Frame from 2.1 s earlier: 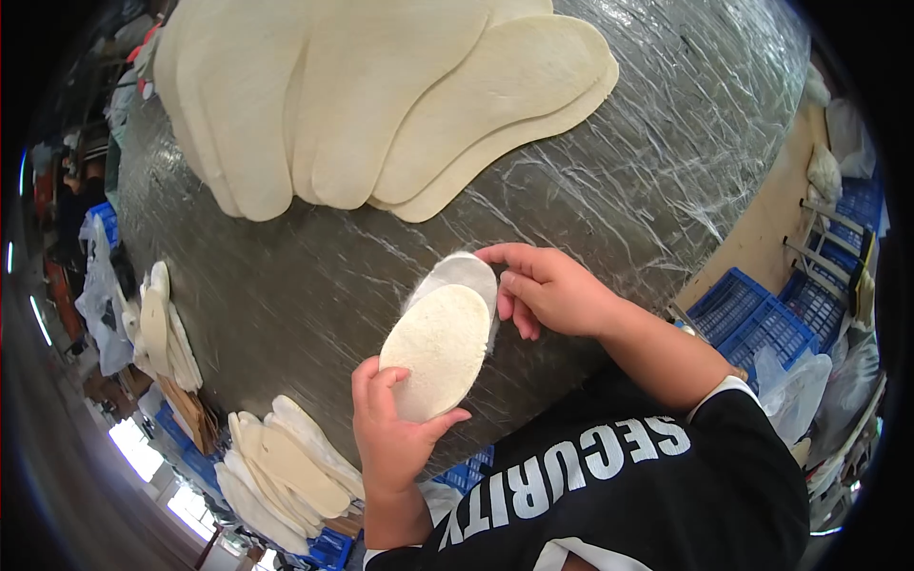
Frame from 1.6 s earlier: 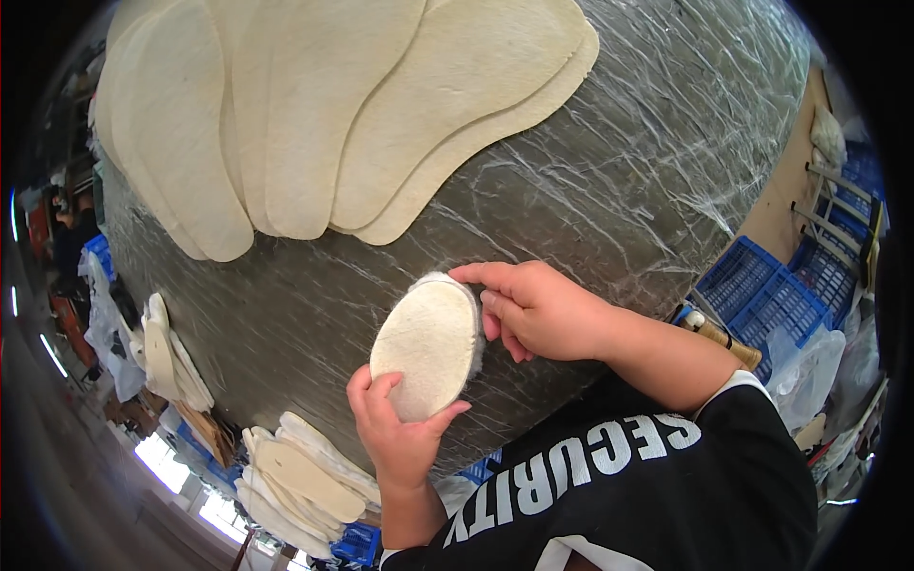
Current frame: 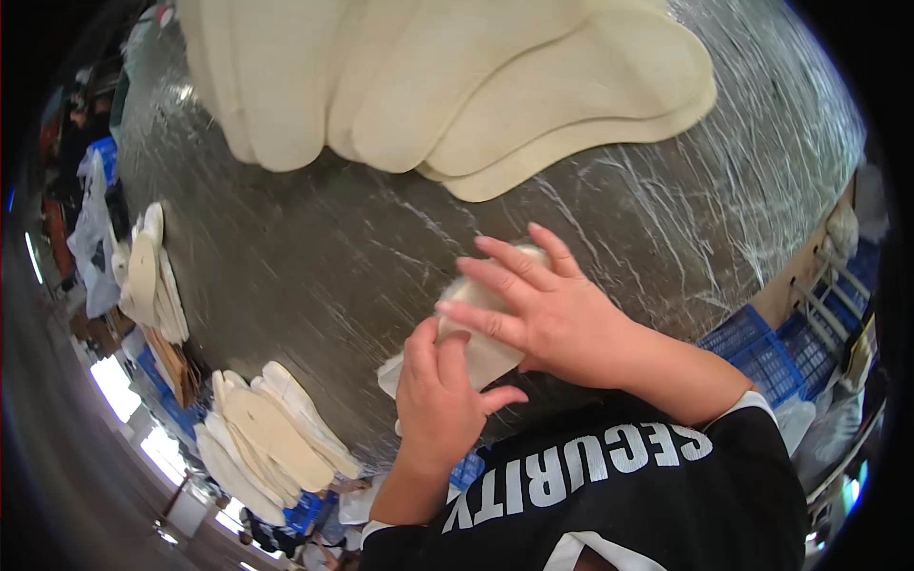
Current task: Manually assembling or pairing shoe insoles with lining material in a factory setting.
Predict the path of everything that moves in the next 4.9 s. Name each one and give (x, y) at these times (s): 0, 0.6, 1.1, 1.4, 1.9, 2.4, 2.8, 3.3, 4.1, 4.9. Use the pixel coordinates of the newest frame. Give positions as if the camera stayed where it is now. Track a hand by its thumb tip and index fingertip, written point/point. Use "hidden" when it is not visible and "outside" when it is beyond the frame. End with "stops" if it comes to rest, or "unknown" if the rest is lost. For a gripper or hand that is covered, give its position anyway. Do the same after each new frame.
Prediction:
beige felt insole marked 6: (478, 335) (487, 348) (497, 336) (485, 336) (340, 349) (488, 432) (448, 386) (480, 334) (479, 322) (482, 342)
white fleece insole lining: (450, 317) (450, 317) (450, 317) (450, 317) (470, 308) (494, 329) stops
left hand: (508, 389)/(456, 332) (437, 391)/(416, 389) (432, 382)/(419, 383) (421, 382)/(420, 382) (294, 419)/(304, 427) (480, 511)/(471, 494) (464, 455)/(411, 435) (481, 408)/(446, 364) (481, 394)/(443, 347) (474, 406)/(430, 359)
right hand: (520, 365)/(451, 306) (568, 363)/(503, 281) (584, 299)/(584, 238) (591, 337)/(595, 307) (514, 317)/(515, 324) (553, 392)/(436, 323) (522, 375)/(497, 277) (567, 292)/(529, 252) (564, 292)/(526, 251) (511, 356)/(436, 328)

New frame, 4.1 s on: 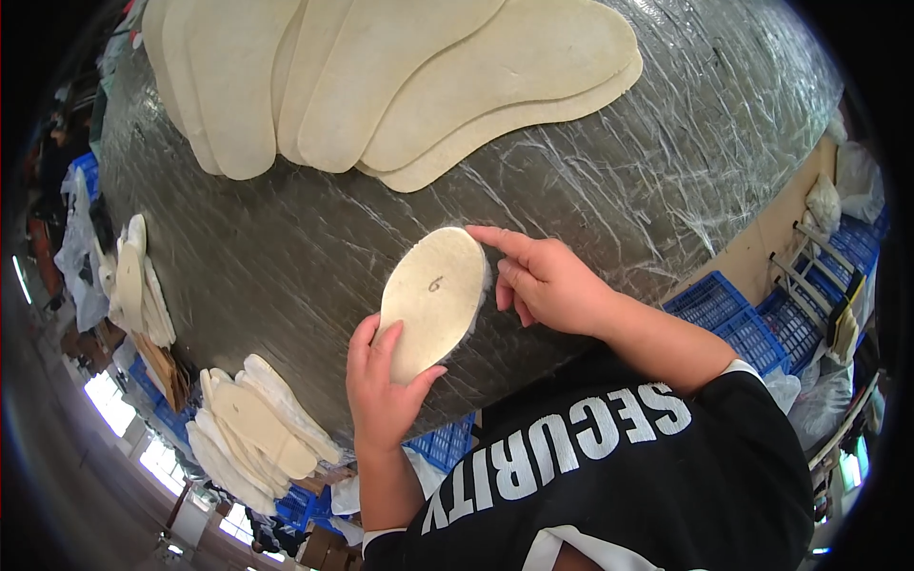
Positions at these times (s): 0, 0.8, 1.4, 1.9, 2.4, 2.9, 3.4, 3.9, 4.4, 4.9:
beige felt insole marked 6: (431, 303) (432, 320) (425, 318) (399, 356) (416, 346) (418, 347) (420, 347) (423, 340) (439, 331) (430, 348)
white fleece insole lining: (480, 307) (480, 307) (480, 307) (483, 279) (461, 286) (459, 285) (464, 285) (476, 286) (490, 292) (476, 319)
left hand: (439, 372)/(397, 327) (431, 383)/(386, 339) (343, 374)/(356, 364) (392, 356)/(397, 356) (378, 369)/(384, 368) (382, 369)/(388, 369) (384, 371)/(391, 368) (360, 393)/(374, 377) (396, 381)/(402, 386) (379, 398)/(387, 399)
right hand: (505, 270)/(468, 233) (462, 334)/(387, 309) (413, 386)/(385, 370) (400, 367)/(387, 359) (407, 342)/(402, 335) (406, 339)/(403, 333) (413, 342)/(406, 338) (418, 354)/(405, 354) (430, 386)/(416, 380) (444, 382)/(421, 328)

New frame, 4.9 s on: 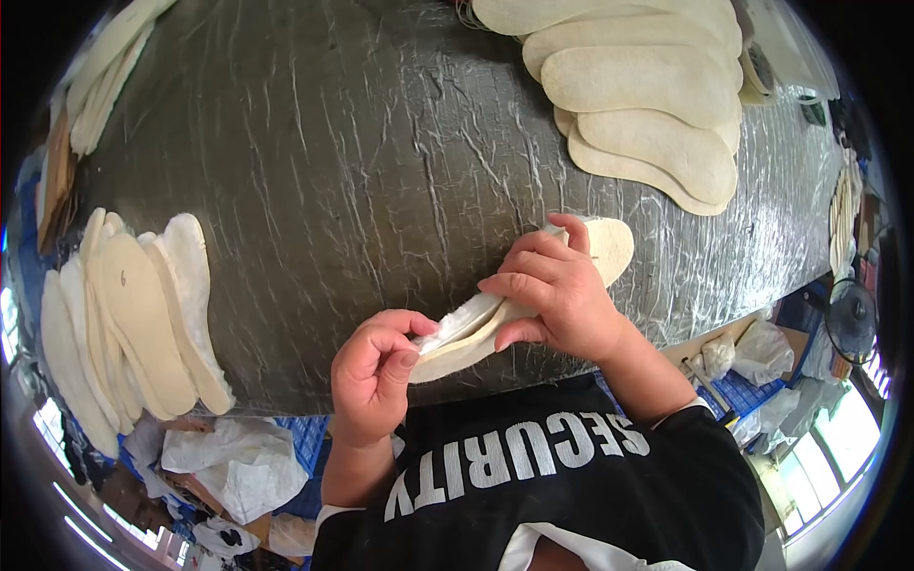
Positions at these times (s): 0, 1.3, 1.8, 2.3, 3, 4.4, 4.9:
beige felt insole marked 6: (511, 311) (487, 367) (522, 341) (515, 351) (522, 367) (481, 364) (473, 382)
white fleece insole lining: (478, 308) (489, 406) (528, 367) (524, 377) (531, 388) (505, 404) (500, 411)
left hand: (415, 348)/(410, 353) (437, 322)/(442, 325) (465, 388)/(455, 370) (466, 377)/(462, 378) (474, 368)/(475, 370) (468, 387)/(473, 378) (469, 409)/(477, 398)
right hand: (495, 355)/(491, 287) (500, 347)/(476, 319) (483, 330)/(450, 318) (473, 351)/(443, 344) (482, 354)/(459, 341) (497, 394)/(490, 375) (500, 426)/(469, 385)

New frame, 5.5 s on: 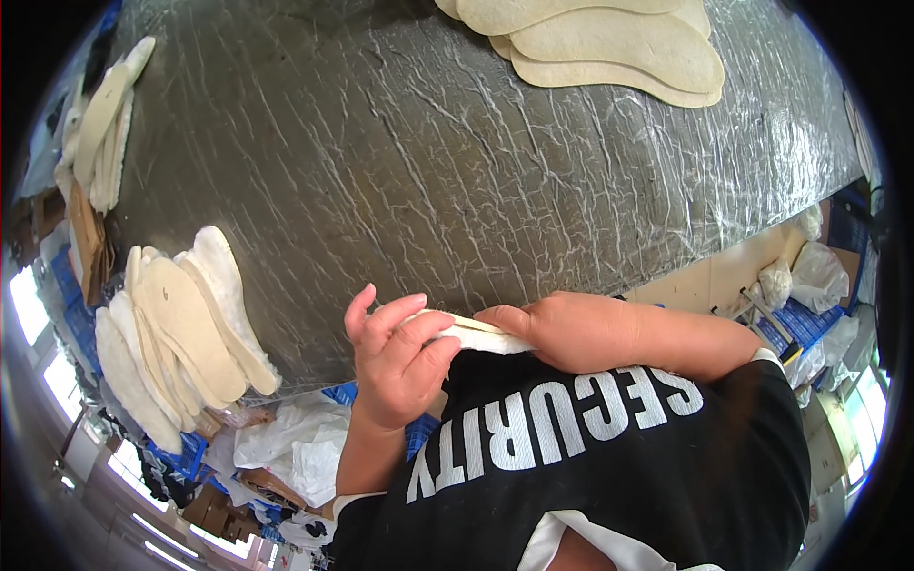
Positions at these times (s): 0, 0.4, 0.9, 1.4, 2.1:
beige felt insole marked 6: (471, 324) (469, 333) (459, 339) (451, 269) (463, 221)
white fleece insole lining: (478, 341) (481, 347) (461, 355) (442, 321) (469, 262)
left hand: (456, 348)/(450, 340) (467, 353)/(435, 324) (442, 368)/(416, 335) (388, 318)/(377, 315) (454, 265)/(432, 198)
right hand: (535, 348)/(479, 318) (535, 348)/(485, 325) (536, 346)/(480, 328) (490, 302)/(434, 275) (471, 250)/(467, 174)

